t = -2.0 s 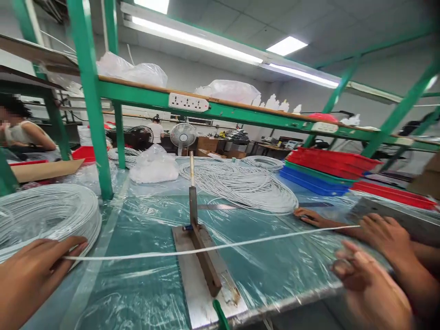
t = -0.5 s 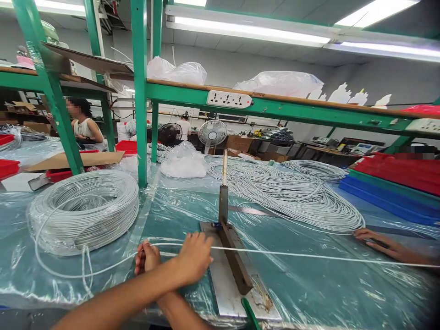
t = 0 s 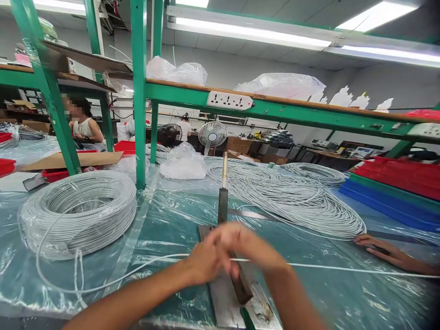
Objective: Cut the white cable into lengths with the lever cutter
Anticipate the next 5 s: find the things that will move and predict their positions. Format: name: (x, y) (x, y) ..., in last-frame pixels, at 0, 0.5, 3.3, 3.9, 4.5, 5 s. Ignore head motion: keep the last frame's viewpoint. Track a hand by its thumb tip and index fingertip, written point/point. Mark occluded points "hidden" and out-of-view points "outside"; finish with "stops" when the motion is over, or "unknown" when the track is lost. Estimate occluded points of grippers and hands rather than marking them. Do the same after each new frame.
white cable: (213, 256) (222, 259) (202, 247) (203, 253) (237, 254) (229, 273)
right hand: (215, 233)/(204, 241) (225, 162)/(221, 169) (215, 170)/(219, 164) (191, 299)/(177, 320) (354, 256)/(369, 274) (375, 271)/(376, 294)

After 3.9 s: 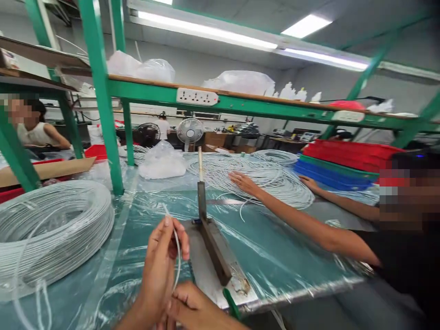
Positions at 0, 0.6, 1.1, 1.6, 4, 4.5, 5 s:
white cable: (178, 252) (215, 244) (209, 264) (205, 268) (212, 253) (207, 257) (215, 248)
lever cutter arm with brass-coloured handle: (201, 165) (201, 165) (201, 165) (201, 165) (201, 165) (201, 165) (216, 161)
left hand: (171, 218)/(182, 229) (138, 244)/(142, 244) (114, 261)/(119, 261) (115, 269)/(119, 269) (212, 256)/(213, 262) (202, 258)/(209, 263) (215, 248)/(204, 254)
right hand: (168, 303)/(159, 328) (303, 224)/(314, 236) (316, 233)/(318, 252) (315, 236)/(320, 254) outside (203, 159)/(199, 166) (224, 156)/(209, 163)

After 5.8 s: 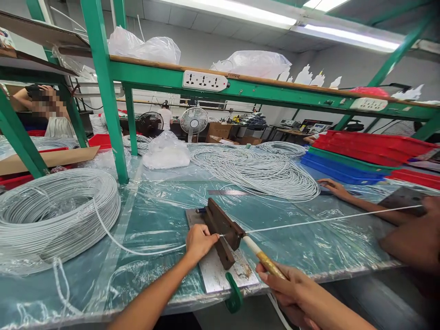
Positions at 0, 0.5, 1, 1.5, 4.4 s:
white cable: (219, 236) (215, 235) (207, 238) (210, 268) (227, 254)
lever cutter arm with brass-coloured handle: (269, 266) (259, 283) (283, 210) hidden (206, 154)
left hand: (217, 235)/(208, 240) (216, 235)/(208, 240) (212, 240)/(203, 248) (215, 269)/(211, 279) (223, 267)/(216, 254)
right hand: (252, 268)/(255, 274) (251, 291)/(252, 288) (290, 185)/(254, 200) unknown

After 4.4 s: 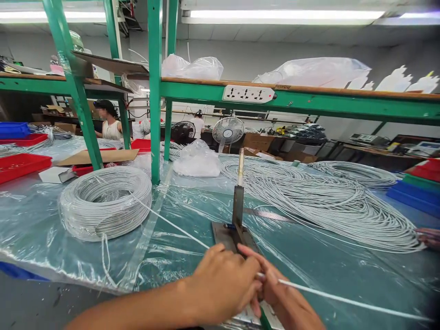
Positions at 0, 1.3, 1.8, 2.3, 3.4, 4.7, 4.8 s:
white cable: (261, 277) (227, 249) (215, 253) (227, 256) (247, 255) (243, 248) (242, 253)
lever cutter arm with brass-coloured handle: (241, 168) (241, 168) (241, 168) (241, 168) (344, 251) (323, 311) (369, 309)
right hand: (276, 261)/(244, 252) (226, 245)/(212, 248) unknown

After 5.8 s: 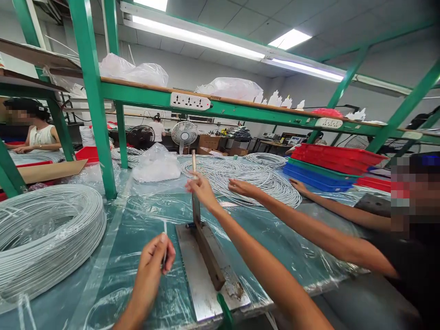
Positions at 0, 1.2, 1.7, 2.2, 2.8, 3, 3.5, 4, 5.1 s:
white cable: (165, 237) (224, 256) (189, 270) (144, 288) (206, 257) (204, 263) (205, 259) (211, 253) (209, 253)
lever cutter arm with brass-coloured handle: (194, 165) (194, 165) (194, 165) (194, 165) (194, 165) (194, 165) (195, 167) (253, 204) (257, 289)
left hand: (168, 234)/(172, 255) (123, 250)/(131, 250) unknown

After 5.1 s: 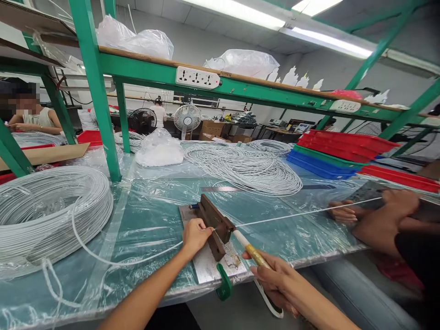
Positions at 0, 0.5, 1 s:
white cable: (212, 229) (205, 227) (184, 237)
lever cutter arm with brass-coloured handle: (258, 258) (239, 196) (225, 152)
left hand: (211, 228)/(204, 233) (208, 226)/(201, 233) (190, 237)/(188, 243)

